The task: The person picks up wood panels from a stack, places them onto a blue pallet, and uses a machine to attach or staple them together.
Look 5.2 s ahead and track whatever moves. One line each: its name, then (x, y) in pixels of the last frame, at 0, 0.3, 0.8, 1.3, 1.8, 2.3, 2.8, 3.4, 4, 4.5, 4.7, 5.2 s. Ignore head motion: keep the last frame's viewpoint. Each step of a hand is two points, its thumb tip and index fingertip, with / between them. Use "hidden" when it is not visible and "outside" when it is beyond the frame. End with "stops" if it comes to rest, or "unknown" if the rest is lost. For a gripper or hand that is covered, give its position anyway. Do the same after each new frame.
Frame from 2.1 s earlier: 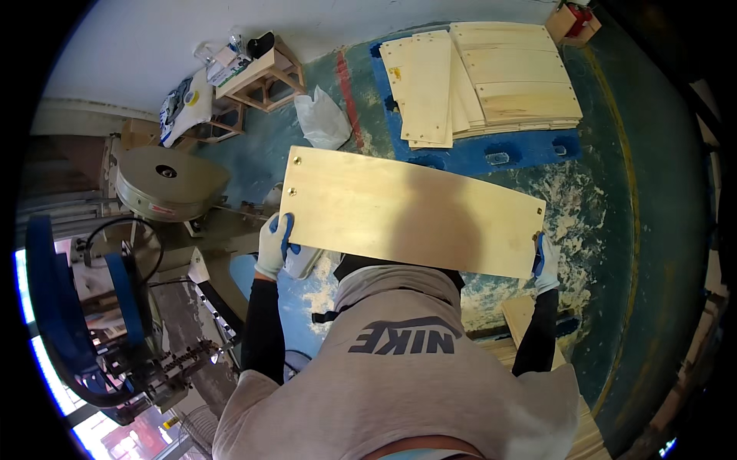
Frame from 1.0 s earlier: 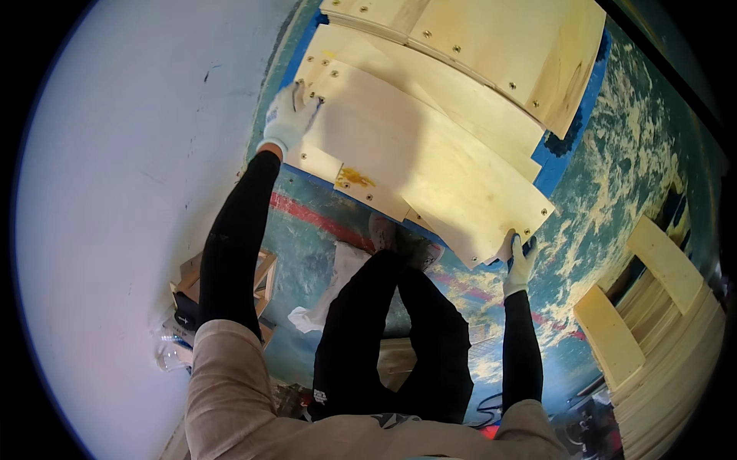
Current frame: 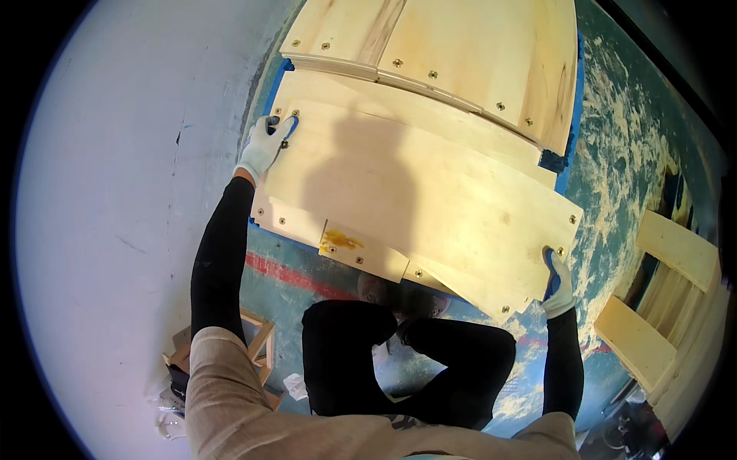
stack of curved plywood panels: (417, 201) (419, 196) (419, 131) (405, 144) (417, 142) (412, 145) (410, 181) (405, 131) stops
left hand: (290, 122)/(275, 122) (259, 118)/(273, 115) (183, 102)/(201, 82) (179, 150)/(214, 100) (223, 121)/(269, 101) (225, 139)/(242, 111) (215, 136)/(250, 118) (271, 91)/(266, 92) (248, 120)/(254, 117) (245, 118)/(251, 114) (247, 122)/(252, 117) (257, 142)/(247, 125)
right hand: (551, 254)/(543, 237) (554, 283)/(569, 248) (586, 242)/(594, 218) (566, 224)/(586, 194) (566, 220)/(580, 202) (570, 219)/(579, 203) (553, 246)/(562, 221) (536, 178)/(548, 170) (540, 201)/(535, 188) (545, 210)/(541, 195) (539, 205)/(536, 195) (514, 240)/(533, 212)

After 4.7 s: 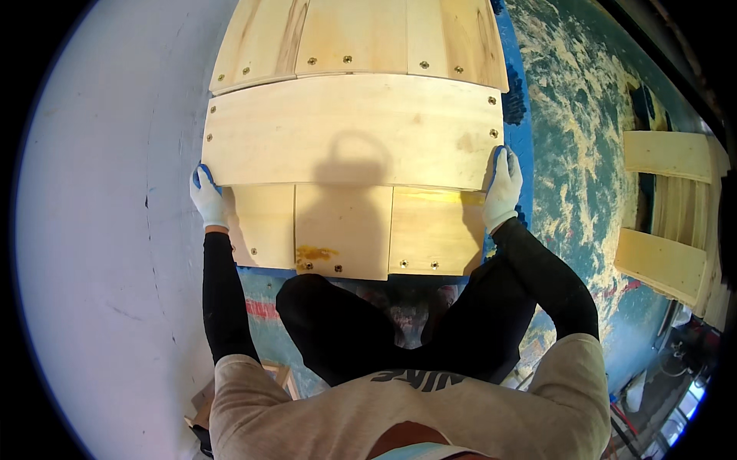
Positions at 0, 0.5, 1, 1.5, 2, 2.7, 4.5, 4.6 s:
stack of curved plywood panels: (355, 130) (352, 128) (350, 129) (348, 128) (352, 130) (338, 129) stops
left hand: (200, 167)/(204, 162) (212, 182)/(200, 170) (229, 186)/(223, 177) (219, 188)/(201, 162) (211, 163)/(194, 144) (287, 73)/(269, 57) (224, 71)/(213, 74) (226, 73)/(215, 76)
right hand: (504, 151)/(498, 145) (492, 196)/(501, 161) (473, 191)/(485, 166) (473, 199)/(489, 154) (499, 187)/(510, 143) (483, 73)/(502, 62) (349, 121)/(348, 93) (348, 121)/(346, 94)

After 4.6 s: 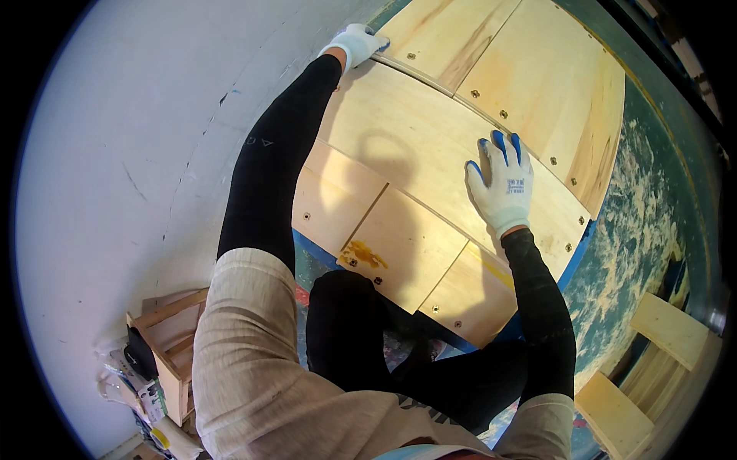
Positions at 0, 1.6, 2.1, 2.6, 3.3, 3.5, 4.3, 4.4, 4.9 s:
plywood panel with dark streak: (449, 29) (451, 24) (398, 87) (420, 142) (379, 285) (377, 259) (413, 259) stops
left hand: (388, 43)/(373, 37) outside/(387, 9) (292, 116)/(312, 123) (316, 242)/(322, 212) (310, 268)/(323, 256) (321, 256)/(322, 249) (443, 142)/(425, 107) (470, 105)/(446, 73) (471, 83)/(448, 76)
right hand: (474, 168)/(487, 144) (472, 168)/(485, 146) (520, 156)/(519, 136) (478, 158)/(476, 117) (429, 277)/(425, 233) (425, 275)/(419, 237) (521, 200)/(538, 176) (517, 179)/(540, 153) (509, 163)/(538, 144)

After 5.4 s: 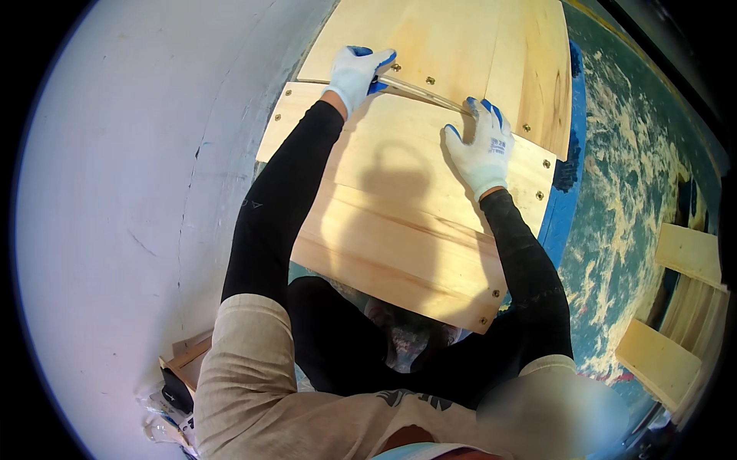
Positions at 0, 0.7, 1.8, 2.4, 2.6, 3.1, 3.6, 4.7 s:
pale plywood panel: (438, 40) (375, 57) (351, 264) (385, 251) stops
left hand: (394, 49)/(377, 55) (304, 112)/(309, 109) (383, 322)/(381, 308) (393, 303)/(396, 294) (445, 203)/(442, 181) (470, 162)/(462, 139) stops
right hand: (450, 130)/(473, 101) (502, 124)/(497, 102) (428, 274)/(414, 251) (547, 193)/(554, 178) (571, 147)/(575, 144) (570, 138)/(570, 137) (566, 137)/(572, 137) (567, 130)/(576, 130)

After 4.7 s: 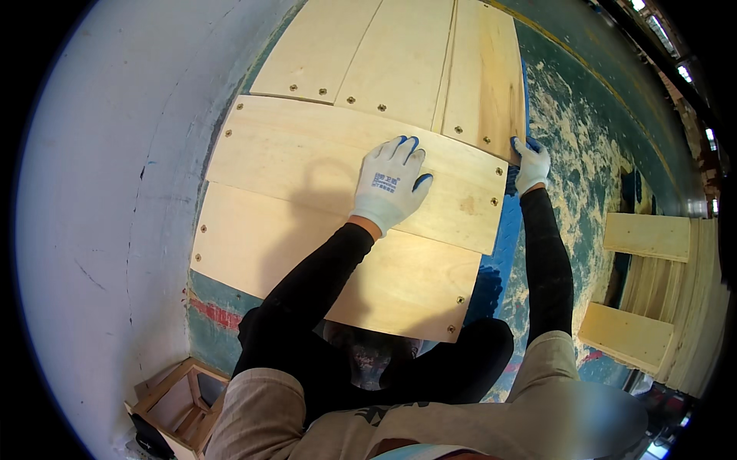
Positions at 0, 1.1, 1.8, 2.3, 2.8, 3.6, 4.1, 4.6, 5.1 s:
plywood panel with brown grain: (484, 75) (493, 81) (441, 72) (293, 119) (291, 138) (289, 135) (249, 58) (467, 123) (506, 85)
pale plywood panel with small knot: hidden hidden (513, 115) (480, 78) (477, 80) (498, 88) (351, 202) stops
left hand: (427, 176)/(419, 154) (425, 176)/(417, 154) (337, 135)/(360, 111) (211, 234)/(224, 210) (225, 234)/(241, 216) (215, 232)/(229, 211) (197, 209)/(213, 172) (408, 187)/(406, 179) (398, 188)/(396, 162)
right hand: (515, 138)/(523, 138) (530, 135)/(536, 132) (448, 146)/(448, 133) (515, 141)/(521, 144) (515, 140)/(512, 144) (547, 155)/(531, 151) (461, 278)/(469, 254) (501, 159)/(499, 148) (533, 112)/(528, 106)

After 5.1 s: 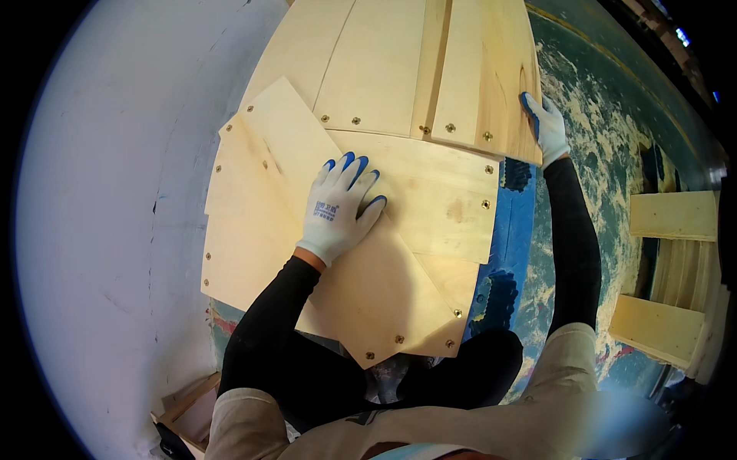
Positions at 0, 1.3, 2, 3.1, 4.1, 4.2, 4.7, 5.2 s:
plywood panel with brown grain: (489, 71) (460, 81) (454, 80) (454, 63) (441, 73) stops
pale plywood panel with small knot: (340, 219) (340, 219) (340, 219) (340, 219) (335, 214) (329, 217) (314, 283) (322, 282)
left hand: (377, 202)/(372, 176) (374, 201)/(369, 175) (377, 200)/(369, 176) (379, 203)/(369, 179) (315, 202)/(288, 180) (289, 237)/(263, 229) (323, 336)/(310, 320) (316, 334)/(318, 327)
right hand: (523, 95)/(519, 90) (491, 116)/(507, 99) (491, 112)/(496, 93) (439, 66)/(457, 47) (358, 162)/(357, 130) (342, 183)/(342, 150) (325, 258)/(317, 230) (341, 266)/(326, 240)

